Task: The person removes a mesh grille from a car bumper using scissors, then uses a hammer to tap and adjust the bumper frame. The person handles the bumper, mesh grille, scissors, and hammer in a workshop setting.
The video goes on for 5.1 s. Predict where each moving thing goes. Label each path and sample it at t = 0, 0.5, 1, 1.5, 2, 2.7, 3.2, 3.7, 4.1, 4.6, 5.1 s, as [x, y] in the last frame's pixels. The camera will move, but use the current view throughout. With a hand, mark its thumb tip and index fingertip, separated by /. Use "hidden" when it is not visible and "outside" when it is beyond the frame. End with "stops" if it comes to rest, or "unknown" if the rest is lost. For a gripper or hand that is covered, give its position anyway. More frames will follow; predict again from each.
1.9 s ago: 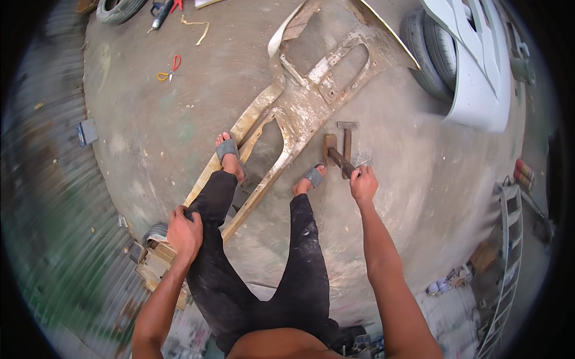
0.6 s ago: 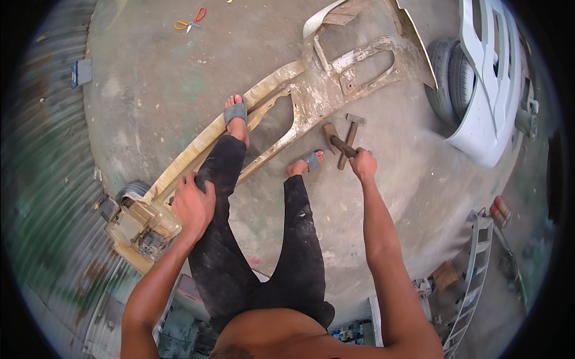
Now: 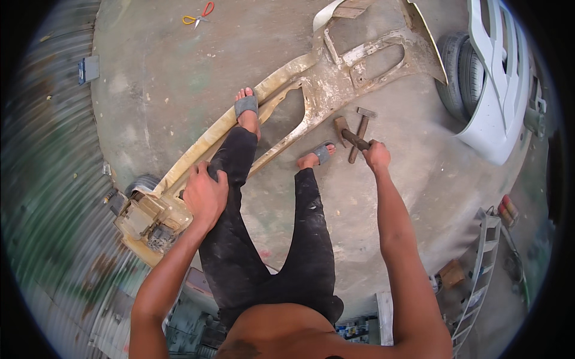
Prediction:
left hand: [218, 172]/[206, 166] [223, 172]/[208, 168] [226, 170]/[214, 166] [223, 173]/[213, 170] [227, 175]/[218, 170] [229, 177]/[219, 172] [228, 176]/[213, 171] [222, 173]/[211, 168] stops
right hand: [363, 152]/[367, 146] [361, 151]/[366, 147] [364, 150]/[367, 142] [365, 143]/[369, 141] [362, 141]/[366, 141] [368, 138]/[372, 138] [361, 145]/[366, 144] [361, 143]/[366, 145] stops

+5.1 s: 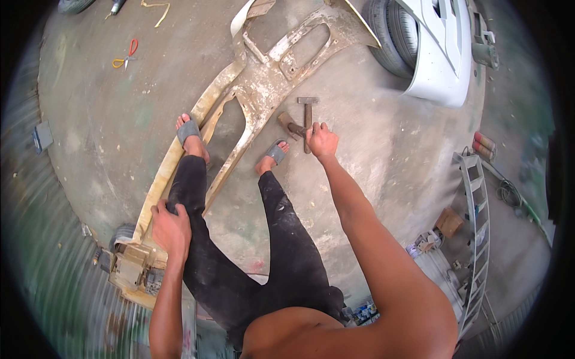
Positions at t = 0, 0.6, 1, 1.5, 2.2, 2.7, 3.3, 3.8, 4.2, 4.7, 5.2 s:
long-handled sledgehammer: [296, 128] [293, 128] [294, 128] [299, 126] [300, 125] [298, 126] [297, 128] [297, 128] [296, 130] [298, 128] [318, 136]
left hand: [176, 204]/[166, 203] [178, 203]/[166, 200] [176, 199]/[164, 196] [174, 198]/[162, 196] [176, 199]/[164, 197] [177, 202]/[165, 201] [177, 203]/[166, 201] [179, 205]/[168, 202] [191, 222]/[175, 216] [285, 192]/[277, 178] [240, 159]/[236, 156]
right hand: [311, 129]/[316, 130] [311, 129]/[316, 129] [308, 132]/[312, 132] [309, 131]/[314, 131] [316, 125]/[320, 125] [316, 124]/[320, 125] [312, 127]/[316, 128] [316, 124]/[321, 124] [318, 122]/[322, 120] [328, 119]/[334, 115] [323, 126]/[328, 127]

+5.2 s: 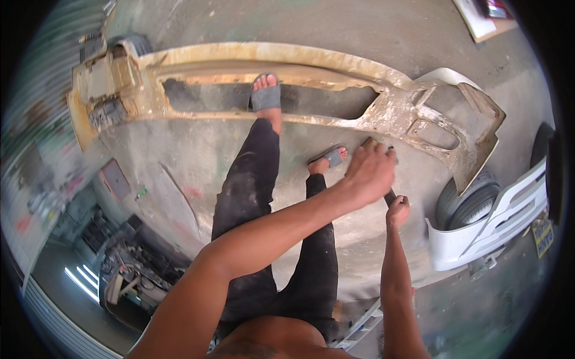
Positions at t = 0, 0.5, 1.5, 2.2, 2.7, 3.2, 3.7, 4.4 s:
long-handled sledgehammer: [388, 193] [371, 166] stops
left hand: [391, 168]/[385, 159] [401, 191]/[394, 194] [399, 197]/[404, 182] [400, 196]/[400, 182] [399, 199]/[401, 183] [411, 179]/[399, 187] [411, 182]/[405, 191] [413, 161]/[407, 174]

